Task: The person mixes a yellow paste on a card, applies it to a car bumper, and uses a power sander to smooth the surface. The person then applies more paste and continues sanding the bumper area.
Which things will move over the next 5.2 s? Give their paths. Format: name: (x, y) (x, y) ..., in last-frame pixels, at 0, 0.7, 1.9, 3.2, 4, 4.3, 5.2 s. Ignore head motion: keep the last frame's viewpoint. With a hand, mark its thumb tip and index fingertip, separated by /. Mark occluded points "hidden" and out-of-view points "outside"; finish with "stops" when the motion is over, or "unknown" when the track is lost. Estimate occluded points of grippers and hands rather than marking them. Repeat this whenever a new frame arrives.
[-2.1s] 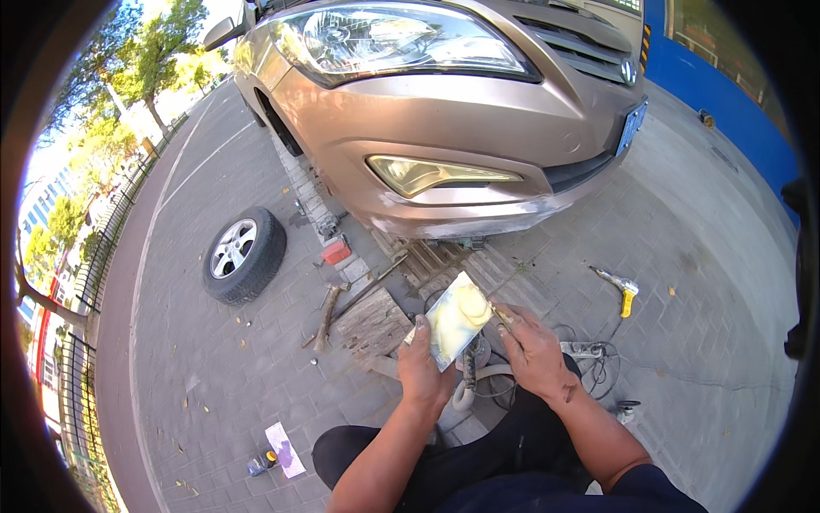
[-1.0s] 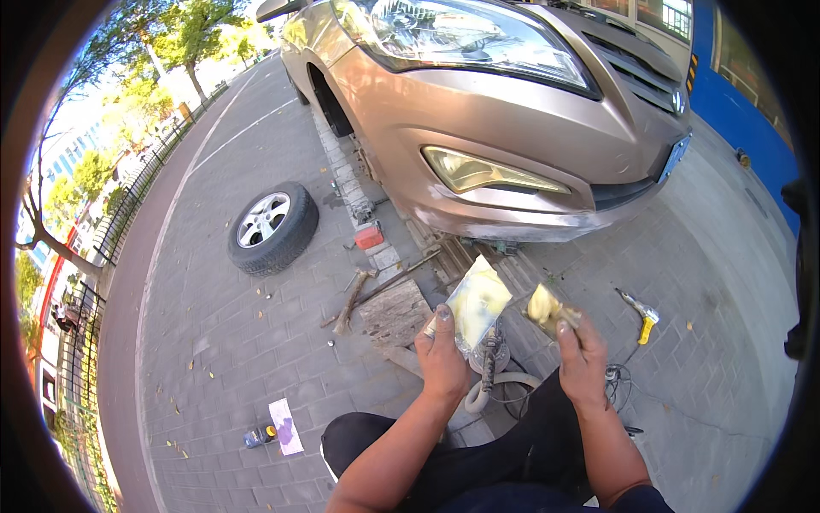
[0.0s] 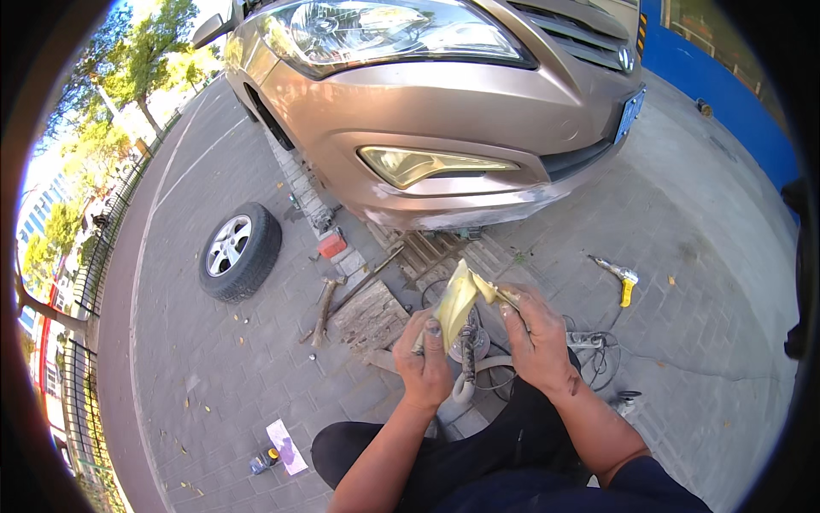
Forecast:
paste-covered mixing card: (454, 305) (464, 315) (427, 303) (447, 299) (449, 313) (429, 299) (451, 307)
metal putty scraper: (495, 294) (505, 291) (487, 317) (464, 347) (477, 300) (470, 318) (492, 300)
left hand: (431, 320)/(440, 309) (426, 311)/(443, 304) (401, 315)/(420, 310) (424, 318)/(436, 310) (417, 315)/(438, 307) (406, 312)/(427, 307) (416, 308)/(435, 299)
right hand: (503, 317)/(496, 291) (510, 311)/(504, 288) (501, 331)/(488, 311) (478, 363)/(456, 340) (492, 325)/(473, 298) (488, 336)/(467, 312) (500, 315)/(494, 291)

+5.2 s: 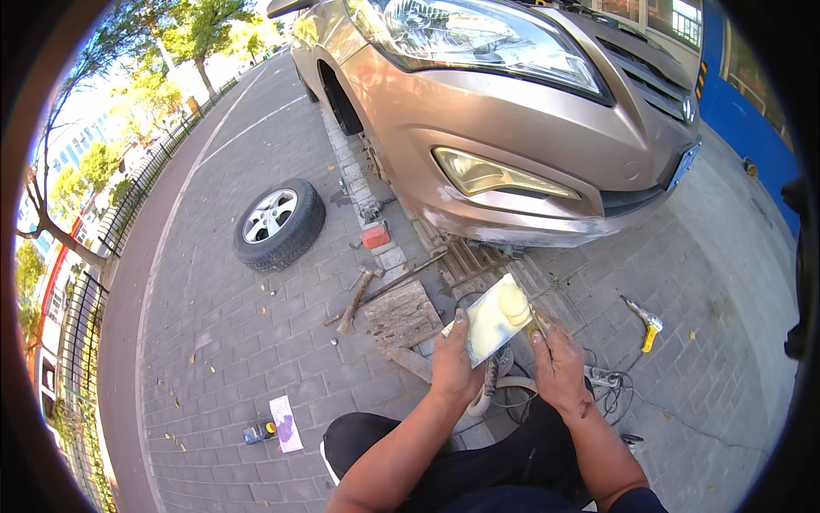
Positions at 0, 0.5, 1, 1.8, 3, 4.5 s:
paste-covered mixing card: (493, 319) (474, 304) (477, 306) (477, 311) (491, 322) (489, 321)
metal putty scraper: (534, 319) (502, 349) (502, 349) (514, 323) (552, 302) (557, 289)
right hand: (540, 335)/(538, 311) (515, 365)/(502, 338) (520, 361)/(508, 336) (509, 358)/(492, 329) (553, 325)/(550, 300) (569, 303)/(557, 282)

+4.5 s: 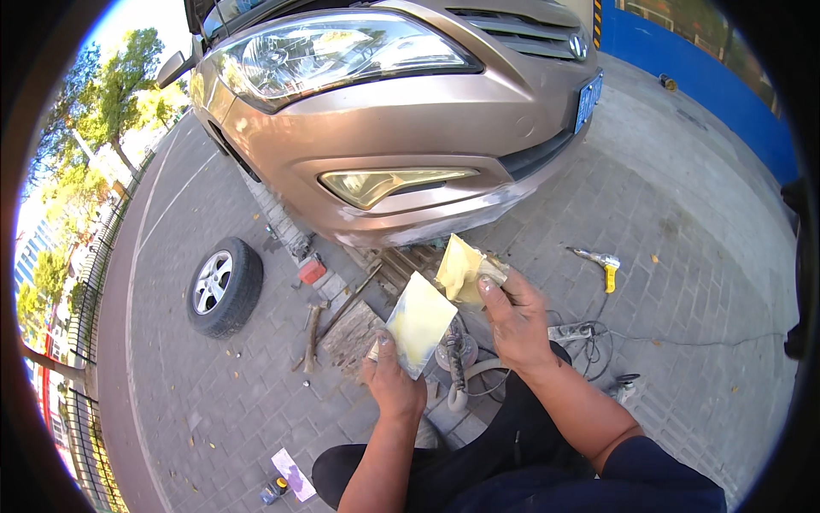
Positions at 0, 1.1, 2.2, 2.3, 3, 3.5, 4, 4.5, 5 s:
paste-covered mixing card: (418, 323) (427, 314) (411, 315) (409, 312) (414, 319) (428, 322) (411, 316) (401, 315) (419, 323)
metal putty scraper: (469, 273) (449, 298) (443, 333) (438, 341) (453, 355) (481, 308) (463, 321) (465, 327) (466, 303)
left hand: (378, 332)/(400, 320) (411, 334)/(415, 322) (382, 333)/(398, 316) (377, 332)/(394, 315) (396, 338)/(410, 328) (391, 329)/(409, 316) (383, 334)/(402, 325) stops
right hand: (485, 283)/(468, 266) (470, 324)/(452, 301) (452, 361)/(424, 342) (453, 368)/(425, 350) (477, 362)/(455, 345) (491, 333)/(478, 302) (478, 343)/(460, 321) (482, 343)/(465, 320) (481, 328)/(464, 299)

